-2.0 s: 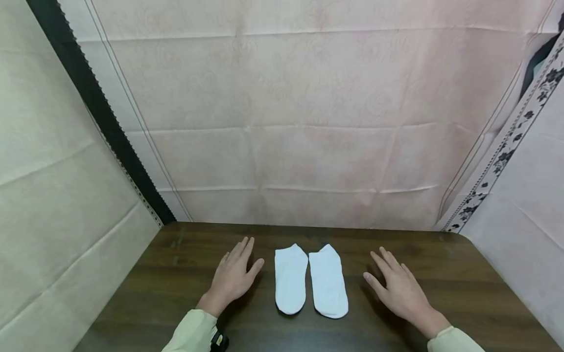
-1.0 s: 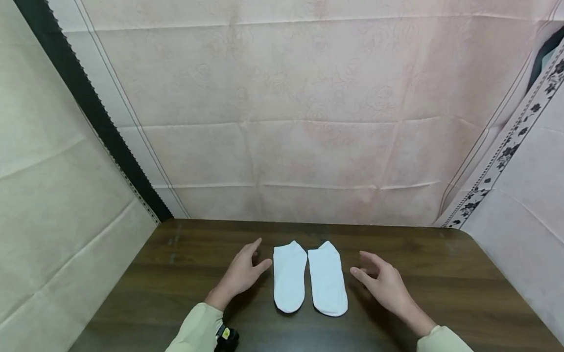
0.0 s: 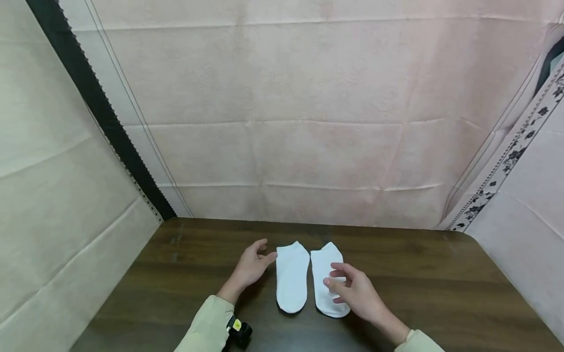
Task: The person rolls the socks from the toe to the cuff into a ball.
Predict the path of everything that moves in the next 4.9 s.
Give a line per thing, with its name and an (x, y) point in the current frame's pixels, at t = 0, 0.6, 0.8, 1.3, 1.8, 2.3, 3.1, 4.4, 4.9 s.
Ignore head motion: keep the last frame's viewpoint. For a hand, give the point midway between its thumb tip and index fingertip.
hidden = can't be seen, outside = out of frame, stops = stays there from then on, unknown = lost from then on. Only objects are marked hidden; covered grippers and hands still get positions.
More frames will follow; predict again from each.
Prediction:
left hand: (269, 247) (273, 247) (275, 248) (280, 252) (281, 255) (282, 256) (283, 257) (277, 250) (276, 252)
right hand: (324, 273) (312, 279) (310, 282) (300, 285) (294, 292) (293, 297) (293, 299) stops

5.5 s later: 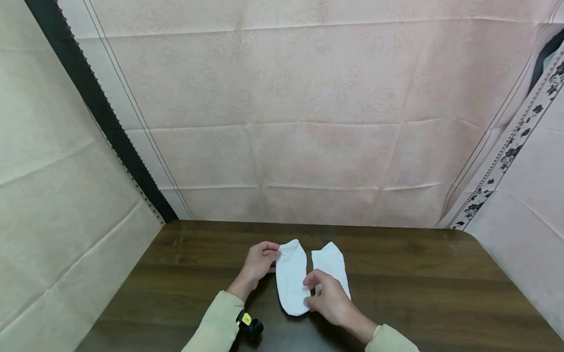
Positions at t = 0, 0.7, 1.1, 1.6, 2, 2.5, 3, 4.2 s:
white ankle sock: (293, 278) (299, 268) (303, 268) (310, 267) (317, 269) (323, 271) (327, 271) (330, 275)
left hand: (278, 251) (281, 240) (285, 239) (294, 238) (300, 241) (308, 243) (312, 246) (312, 247)
right hand: (303, 295) (312, 284) (312, 290) (321, 288) (327, 290) (334, 291) (338, 291) (342, 291)

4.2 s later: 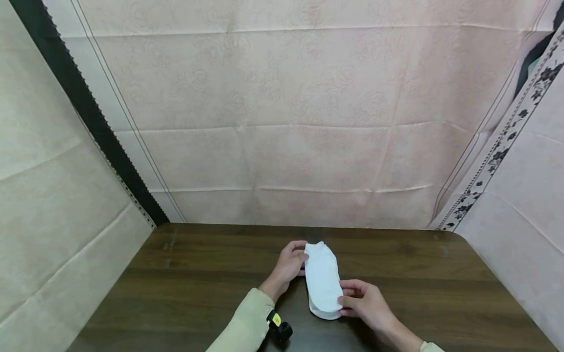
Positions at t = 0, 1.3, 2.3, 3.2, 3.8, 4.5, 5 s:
left hand: (306, 249) (303, 263) (315, 309) (315, 314) (315, 315) (321, 313) (320, 309)
right hand: (336, 294) (339, 292) (329, 313) (328, 319) (326, 316) stops

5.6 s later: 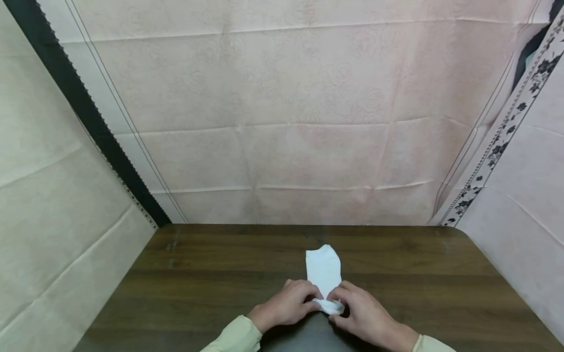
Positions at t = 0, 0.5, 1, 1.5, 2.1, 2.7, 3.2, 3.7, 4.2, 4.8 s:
right hand: (327, 312) (324, 308) (327, 305) (327, 299) (328, 310) (326, 306) (325, 302) (325, 302) (324, 309) (324, 306)

